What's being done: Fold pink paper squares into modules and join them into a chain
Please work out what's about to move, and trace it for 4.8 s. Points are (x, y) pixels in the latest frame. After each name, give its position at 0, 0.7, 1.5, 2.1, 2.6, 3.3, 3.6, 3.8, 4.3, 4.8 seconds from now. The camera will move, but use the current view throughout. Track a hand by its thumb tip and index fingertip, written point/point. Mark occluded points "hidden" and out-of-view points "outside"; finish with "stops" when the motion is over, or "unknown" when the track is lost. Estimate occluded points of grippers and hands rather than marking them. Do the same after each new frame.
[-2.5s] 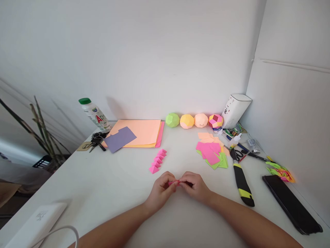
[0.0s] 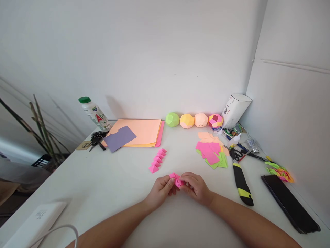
left hand: (175, 178)/(176, 190) (176, 176)/(177, 183) (176, 176)/(176, 184) (177, 177)/(177, 185) (177, 176)/(176, 185) (177, 180)/(180, 181) (177, 182)/(180, 178) (177, 183)/(181, 176) (177, 186)/(182, 173) (179, 183)/(181, 189)
right hand: (182, 188)/(179, 183) (183, 183)/(179, 185) (183, 182)/(179, 184) (184, 184)/(178, 187) (181, 186)/(177, 188) (182, 184)/(178, 188) (181, 182)/(180, 185) stops

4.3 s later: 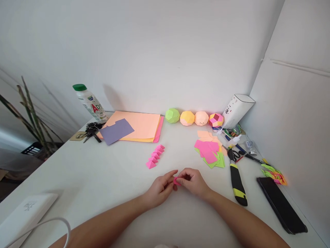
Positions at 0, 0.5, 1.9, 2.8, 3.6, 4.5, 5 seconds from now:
folded pink paper module: (176, 181) (177, 180) (176, 175) (175, 177) (174, 175) (176, 174) (175, 171)
left hand: (174, 183)/(179, 170) (176, 180)/(177, 186) (173, 174)/(172, 186) (175, 179)/(178, 171) (174, 180)/(178, 171) (174, 181)/(175, 183) (173, 178)/(172, 181)

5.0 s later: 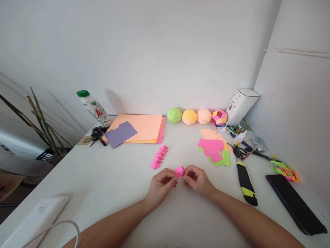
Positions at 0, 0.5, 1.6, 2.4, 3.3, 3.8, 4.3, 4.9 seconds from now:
folded pink paper module: (179, 172) (180, 173) (180, 175) (180, 177) stops
left hand: (177, 178)/(177, 181) (180, 180)/(178, 183) (179, 179)/(175, 186) (180, 178)/(177, 184) (180, 178)/(177, 182) (180, 177)/(184, 173) stops
right hand: (183, 177)/(186, 178) (182, 179)/(184, 182) (186, 180)/(187, 181) (181, 183)/(183, 183) (186, 181)/(183, 181) (182, 181)/(178, 183) (183, 179)/(185, 179) (186, 184)/(188, 184)

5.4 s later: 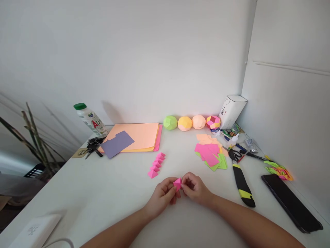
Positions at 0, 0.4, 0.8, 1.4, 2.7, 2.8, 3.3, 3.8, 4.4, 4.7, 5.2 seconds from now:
folded pink paper module: (178, 184) (176, 185) (177, 184) (178, 186) (179, 183) (179, 183) (178, 184) (178, 183) (177, 182) (182, 172) (152, 177)
left hand: (178, 185)/(180, 183) (177, 180)/(176, 187) (177, 183)/(175, 189) (181, 187)/(177, 193) (179, 183)/(178, 186) (179, 183)/(177, 187) (177, 179)/(176, 183) (175, 176)/(174, 181) (174, 176)/(173, 180) (186, 210)/(187, 198) (193, 244)/(201, 204)
right hand: (183, 187)/(184, 186) (182, 189)/(180, 190) (182, 186)/(182, 188) (180, 187)/(179, 189) (181, 186)/(182, 188) (180, 186)/(181, 188) (179, 186)/(179, 188) (180, 185)/(179, 184) (181, 183)/(182, 184) (184, 174)/(185, 176) (153, 178)/(153, 180)

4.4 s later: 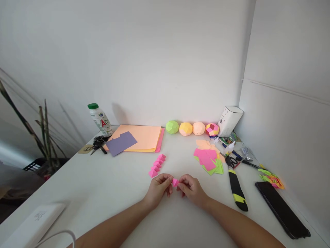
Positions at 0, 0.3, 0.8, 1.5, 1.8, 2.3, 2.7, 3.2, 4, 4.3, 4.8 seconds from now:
folded pink paper module: (175, 183) (180, 173) (152, 177) stops
pink paper square: hidden hidden hidden (207, 163) (206, 160) (188, 169) (177, 187) (174, 184) stops
left hand: (173, 176)/(172, 180) (183, 208)/(184, 198) (188, 241)/(197, 204) (186, 242)/(196, 208) (184, 241)/(196, 210) (179, 189)/(182, 178) (176, 179)/(175, 185) (175, 179)/(174, 185) (180, 188)/(179, 190) (177, 183)/(176, 187) (178, 184)/(177, 188)
right hand: (179, 184)/(180, 185) (182, 175)/(183, 178) (153, 177)/(153, 180) (171, 172)/(168, 173) (205, 166)/(205, 162) (195, 165)/(192, 170) (183, 182)/(183, 188) (179, 194)/(175, 193) (179, 187)/(181, 188) (179, 186)/(180, 187) (179, 184)/(181, 189)

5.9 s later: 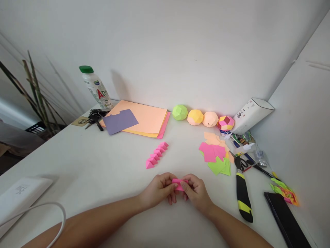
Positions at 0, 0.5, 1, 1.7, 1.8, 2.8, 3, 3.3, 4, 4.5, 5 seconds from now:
left hand: (179, 183)/(178, 185) (181, 186)/(178, 191) (181, 185)/(177, 192) (180, 183)/(176, 188) (180, 183)/(177, 188) (181, 191)/(178, 194) (180, 191)/(178, 194) (181, 189)/(176, 192) (179, 188)/(175, 192) (179, 187)/(174, 190) (174, 172)/(174, 181)
right hand: (181, 181)/(181, 186) (181, 183)/(181, 187) (182, 182)/(181, 186) (182, 182)/(181, 185) (182, 182)/(181, 186) (182, 184)/(182, 189) (181, 183)/(182, 189) (179, 189)/(180, 189) (184, 182)/(187, 186) stops

